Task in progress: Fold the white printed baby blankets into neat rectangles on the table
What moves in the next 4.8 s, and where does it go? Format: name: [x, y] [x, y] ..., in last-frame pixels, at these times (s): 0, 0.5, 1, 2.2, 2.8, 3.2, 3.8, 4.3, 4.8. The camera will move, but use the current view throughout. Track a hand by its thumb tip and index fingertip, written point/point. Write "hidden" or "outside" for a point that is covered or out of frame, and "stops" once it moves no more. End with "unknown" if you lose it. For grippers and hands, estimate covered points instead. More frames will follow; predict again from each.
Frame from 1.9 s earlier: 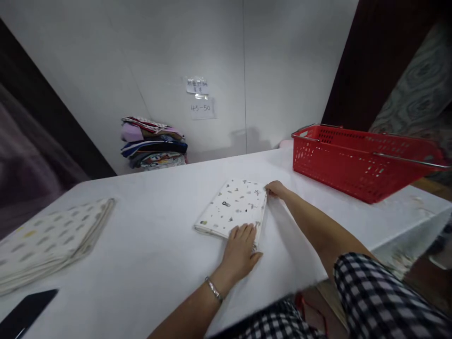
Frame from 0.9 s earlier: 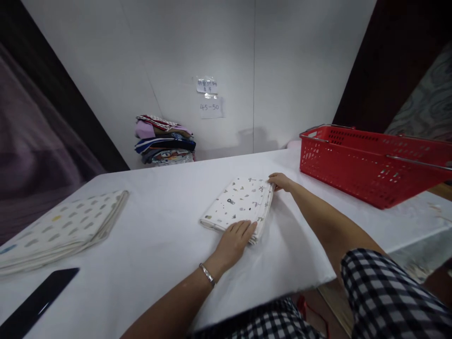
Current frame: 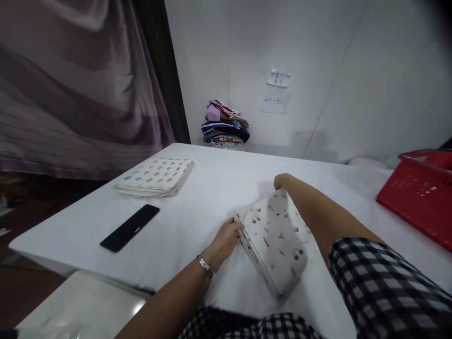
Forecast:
white baby blanket with small mixed prints: [274, 240] [280, 235] [277, 239] [282, 235] stops
left hand: [245, 226]/[247, 218] [244, 212]/[243, 216] [242, 214]/[237, 211] [241, 224]/[243, 223] [240, 230]/[247, 229] [241, 231]/[246, 229] [252, 250]/[255, 250] [251, 250]/[251, 254] [246, 253]/[250, 252]
right hand: [271, 188]/[273, 186] [280, 183]/[280, 182] [281, 196]/[280, 187] [260, 254]/[265, 256] [256, 258]/[262, 259] [262, 249]/[267, 254] [263, 251]/[262, 249] [262, 250]/[260, 246] [257, 254]/[256, 252]

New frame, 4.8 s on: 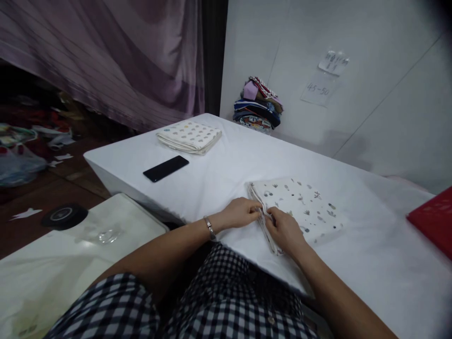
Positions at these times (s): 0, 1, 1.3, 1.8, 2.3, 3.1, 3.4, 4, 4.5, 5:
white baby blanket with small mixed prints: [295, 208] [298, 208] [287, 213] [288, 214] [290, 214] [291, 213] [291, 211] [297, 209] stops
left hand: [259, 213]/[261, 213] [274, 201]/[277, 193] unknown
right hand: [267, 217]/[266, 217] [273, 218]/[270, 221] [322, 190]/[316, 189] [309, 181]/[309, 188] [309, 184]/[311, 190] [323, 203]/[323, 199] [316, 210]/[312, 203] [280, 243]/[282, 244] [282, 244]/[284, 249] [282, 248]/[281, 253]

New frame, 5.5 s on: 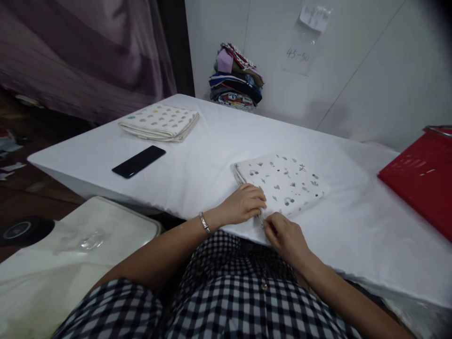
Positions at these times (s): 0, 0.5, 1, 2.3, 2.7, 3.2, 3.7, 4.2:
white baby blanket with small mixed prints: [278, 183] [280, 183] [281, 184] [275, 193] [276, 195] [277, 192] [276, 166] [256, 153]
left hand: [262, 209]/[267, 209] [260, 210]/[264, 211] [241, 168]/[236, 173] [248, 165]/[243, 168] [249, 166]/[244, 167] [249, 164]/[247, 162] [257, 137]/[256, 128] [238, 163]/[246, 158]
right hand: [268, 223]/[268, 227] [264, 223]/[265, 228] [254, 224]/[248, 205] [273, 167]/[264, 155] [272, 168]/[267, 163] [277, 165]/[272, 161] unknown

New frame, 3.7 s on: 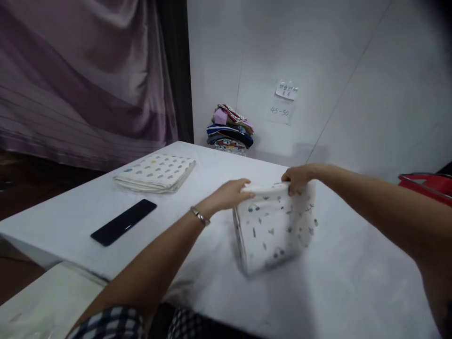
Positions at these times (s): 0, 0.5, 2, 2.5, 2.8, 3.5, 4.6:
white baby blanket with small mixed prints: [274, 226] [252, 208] [255, 216] [256, 216] [257, 218] [261, 225] [261, 223]
left hand: [252, 195]/[250, 184] [234, 221]/[243, 214] [233, 238]/[237, 234] [223, 223]/[215, 212] [225, 226]/[219, 217] [227, 208]/[221, 214] unknown

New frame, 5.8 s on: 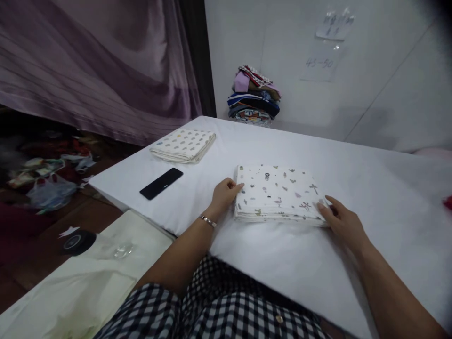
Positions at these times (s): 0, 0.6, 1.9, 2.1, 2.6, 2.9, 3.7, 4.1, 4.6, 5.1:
left hand: [242, 185]/[236, 190] [266, 213]/[262, 212] [267, 216]/[265, 211] [266, 215]/[266, 211] [264, 215]/[266, 214] [264, 215]/[265, 213] [230, 198]/[229, 203] [241, 203]/[231, 213] [240, 208]/[233, 217] [242, 196]/[234, 204]
right hand: [321, 206]/[325, 197] [302, 215]/[295, 213] [337, 218]/[330, 215] [331, 220]/[323, 214] [332, 218]/[326, 215] [334, 205]/[334, 217] [333, 208]/[335, 217] [329, 211]/[330, 213] stops

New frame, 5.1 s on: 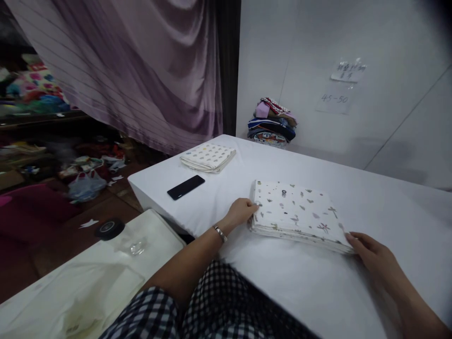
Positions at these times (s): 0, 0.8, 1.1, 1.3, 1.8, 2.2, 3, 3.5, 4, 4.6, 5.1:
white baby blanket with small mixed prints: [297, 214] [296, 214] [296, 213] [296, 213] [295, 213] [298, 212] [298, 212] [295, 211] [295, 211] [299, 215] [314, 226]
left hand: [259, 207]/[251, 213] [260, 187]/[252, 196] [261, 185]/[255, 191] [258, 185]/[254, 192] [260, 180]/[255, 186] [261, 185]/[253, 193] [259, 212]/[251, 216] [266, 214]/[261, 219] [265, 216]/[261, 220] [264, 217]/[262, 221] [266, 217]/[266, 222]
right hand: [346, 235]/[347, 238] [345, 235]/[345, 237] [346, 234]/[345, 237] [346, 233]/[345, 236] [345, 233]/[344, 235] [345, 234]/[346, 238] [343, 235]/[347, 235] [346, 225]/[345, 235] [332, 215]/[334, 222] [334, 215]/[337, 221] [357, 232]/[367, 233]

